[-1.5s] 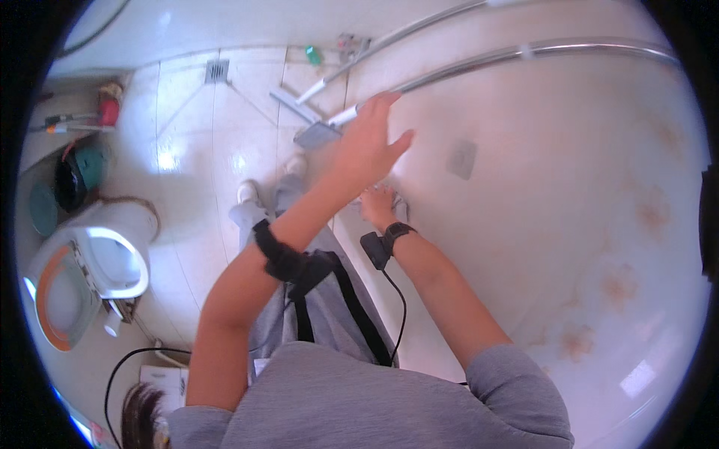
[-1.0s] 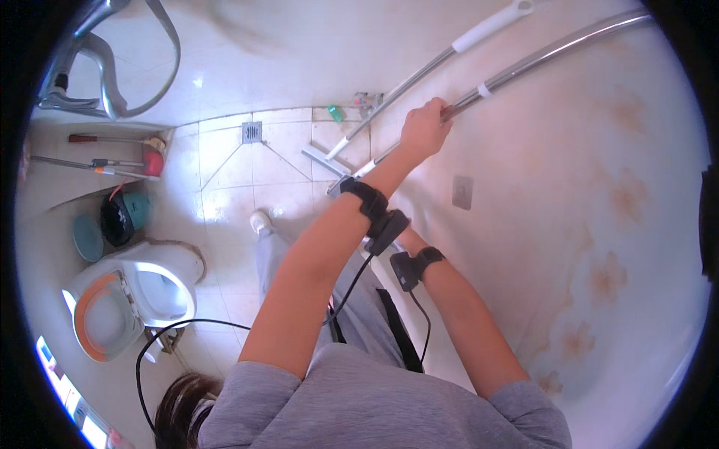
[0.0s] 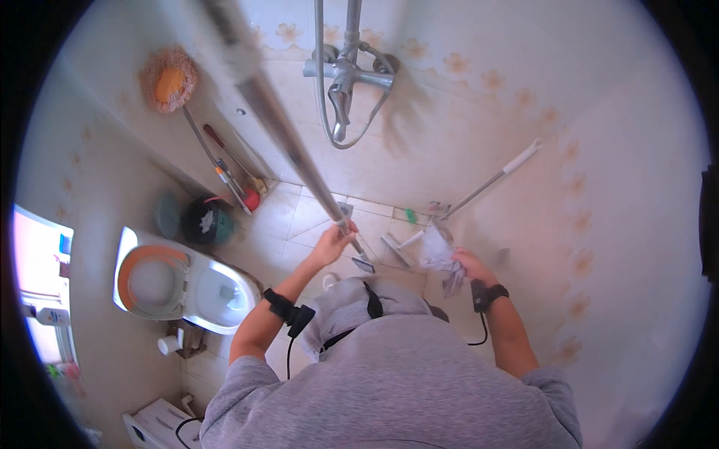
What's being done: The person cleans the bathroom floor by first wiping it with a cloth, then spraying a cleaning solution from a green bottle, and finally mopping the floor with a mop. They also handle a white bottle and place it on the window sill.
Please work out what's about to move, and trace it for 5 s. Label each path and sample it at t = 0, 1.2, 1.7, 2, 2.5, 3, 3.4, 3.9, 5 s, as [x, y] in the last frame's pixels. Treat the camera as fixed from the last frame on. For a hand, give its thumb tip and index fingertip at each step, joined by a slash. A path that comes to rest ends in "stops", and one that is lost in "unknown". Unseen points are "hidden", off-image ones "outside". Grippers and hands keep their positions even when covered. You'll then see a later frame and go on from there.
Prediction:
flat mop with long steel pole: [330, 209] [237, 139] [249, 157] [236, 135] stops
white-handled floor squeegee brush: [466, 200] [466, 200] [466, 200] [466, 200] [485, 187] [430, 218] [366, 253] [342, 267] [379, 288]
grey cleaning cloth: [440, 254] [460, 327] [463, 324] [465, 298] [469, 286] [464, 274] [475, 203] [379, 63] hidden
left hand: [354, 235]/[353, 232] [243, 153]/[242, 149] [264, 186]/[265, 188] [403, 194]/[404, 206] [499, 182]/[484, 179] [438, 197]/[440, 201] [379, 251]/[374, 253] [350, 265]/[350, 268] [360, 317]/[358, 327]
right hand: [455, 259]/[448, 253] [472, 329]/[471, 321] [476, 320]/[473, 314] [475, 300]/[473, 293] [475, 293]/[473, 283] [475, 270]/[470, 263] [486, 189]/[481, 179] [360, 54]/[374, 34] [375, 284]/[370, 290]

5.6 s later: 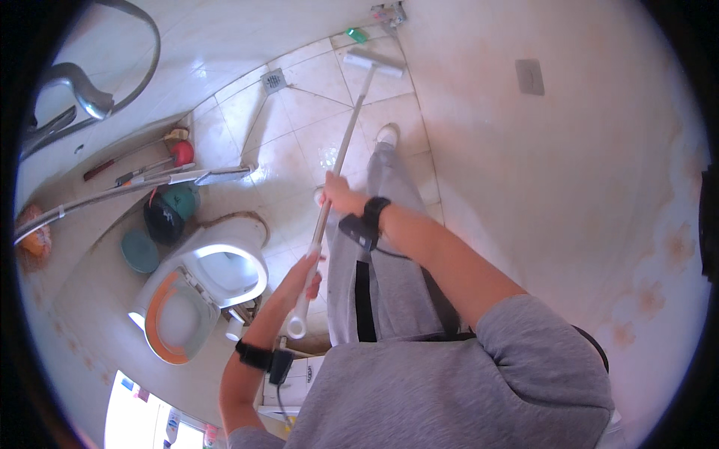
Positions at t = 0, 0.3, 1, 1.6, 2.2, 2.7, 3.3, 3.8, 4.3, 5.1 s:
white-handled floor squeegee brush: [339, 163] [337, 167] [291, 173] [296, 76] [351, 67] stops
left hand: [316, 252]/[325, 262] [319, 261]/[327, 271] [251, 267]/[240, 256] [289, 14]/[286, 13] [316, 130]/[314, 121] [328, 224]/[328, 220] [345, 217]/[344, 215] [322, 260]/[313, 252] [350, 271]/[350, 263] [372, 244]/[363, 243]
right hand: [326, 171]/[324, 186] [322, 178]/[323, 194] [367, 183]/[364, 187] [386, 143]/[382, 149] [422, 220]/[425, 218] [457, 293]/[449, 294] [407, 250]/[405, 248] [432, 231]/[438, 232] [414, 265]/[414, 254] [443, 221]/[437, 212]

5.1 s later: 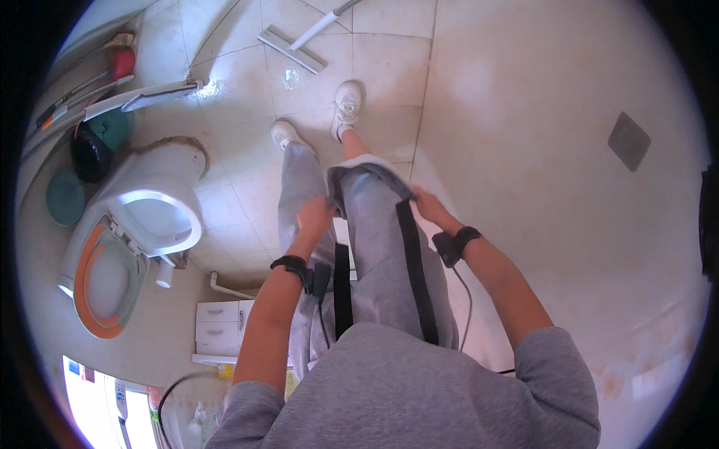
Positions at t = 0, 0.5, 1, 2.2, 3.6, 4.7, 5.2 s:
left hand: [334, 207]/[323, 202] [315, 178]/[316, 173] [347, 172]/[347, 159] [326, 186]/[326, 175] [339, 201]/[338, 191] [294, 162]/[290, 159] [307, 208]/[303, 199]
right hand: [422, 196]/[417, 184] [393, 183]/[390, 180] [377, 165]/[371, 156] [405, 183]/[402, 174] [397, 189]/[398, 180] [308, 154]/[308, 147] [339, 178]/[331, 171]

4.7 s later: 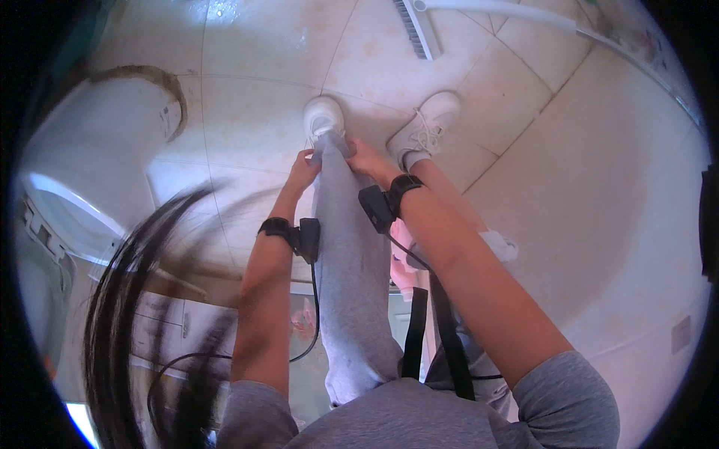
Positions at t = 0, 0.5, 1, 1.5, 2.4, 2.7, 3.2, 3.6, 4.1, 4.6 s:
white-handled floor squeegee brush: [584, 33] [584, 33] [584, 33] [584, 33] [584, 33] [584, 33] [584, 33] [574, 26] outside [204, 128]
left hand: [319, 162]/[312, 153] [320, 235]/[315, 220] [266, 261]/[264, 252] [301, 225]/[314, 217] [328, 280]/[321, 264] [279, 266]/[278, 264] [304, 257]/[304, 248] [357, 300]/[354, 269] unknown
right hand: [350, 161]/[349, 148] [387, 214]/[376, 200] [403, 196]/[402, 179] [362, 212]/[357, 199] [376, 251]/[376, 238] [397, 237]/[402, 230] [678, 190]/[682, 178] unknown

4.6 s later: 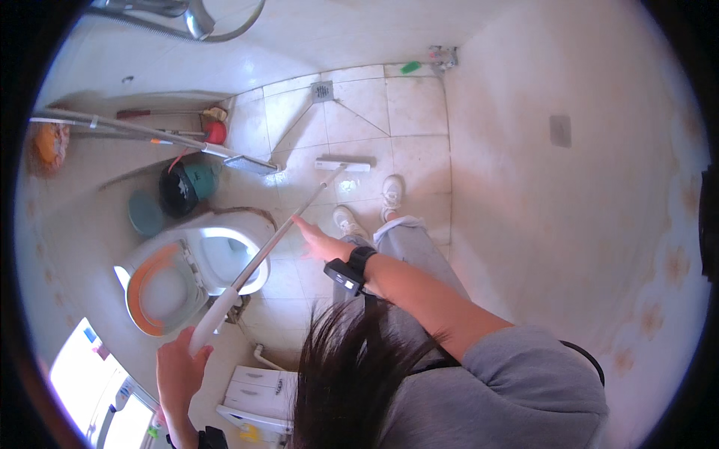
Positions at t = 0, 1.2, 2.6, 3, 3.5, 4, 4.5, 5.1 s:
white-handled floor squeegee brush: [286, 226] [367, 162] [363, 157] [355, 181] [326, 157] [332, 144] [367, 116] [379, 127]
left hand: [205, 350]/[191, 332] [332, 309]/[328, 314] [298, 318]/[297, 305] [278, 326]/[293, 311] [237, 329]/[235, 323] [203, 349]/[192, 341] [160, 415]/[164, 417] [147, 414]/[154, 419]
right hand: [290, 215]/[299, 219] [329, 179]/[333, 188] [342, 158]/[341, 167] [324, 219]/[318, 223] [277, 220]/[282, 204] [260, 283]/[248, 280] [297, 253]/[291, 234] [301, 271]/[299, 247]

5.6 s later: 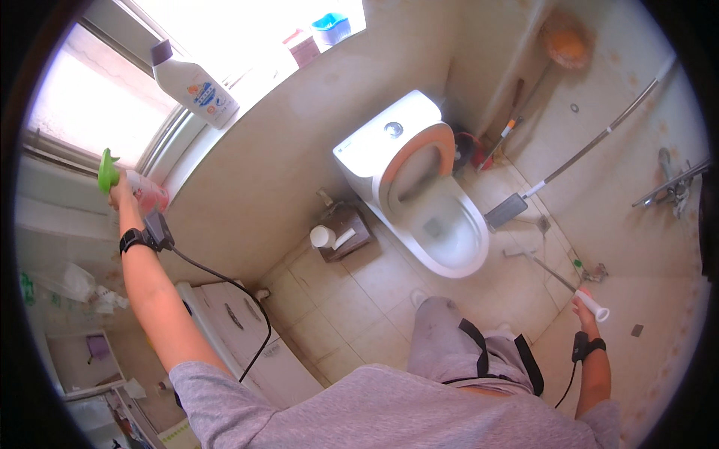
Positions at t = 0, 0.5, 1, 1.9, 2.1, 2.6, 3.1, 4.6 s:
white-handled floor squeegee brush: [558, 277] [567, 276] [588, 292] [603, 291] [604, 291] [604, 290] [601, 288] [598, 307]
pink spray bottle with green trigger: [135, 186] [277, 216] [589, 252] [603, 247] [602, 255] [574, 214] [590, 215] [610, 283]
left hand: [123, 170]/[115, 186] [245, 183]/[237, 162] [563, 235]/[571, 216] [592, 248]/[595, 239] [592, 256]/[594, 247] [562, 198]/[557, 187] [573, 206]/[574, 196] [594, 290]/[598, 286]
right hand: [577, 300]/[581, 289] [583, 297]/[585, 289] [590, 319]/[593, 311] [605, 332]/[606, 324] [606, 334]/[606, 325] [607, 330]/[606, 325] [604, 332]/[606, 325] [595, 334]/[596, 327]

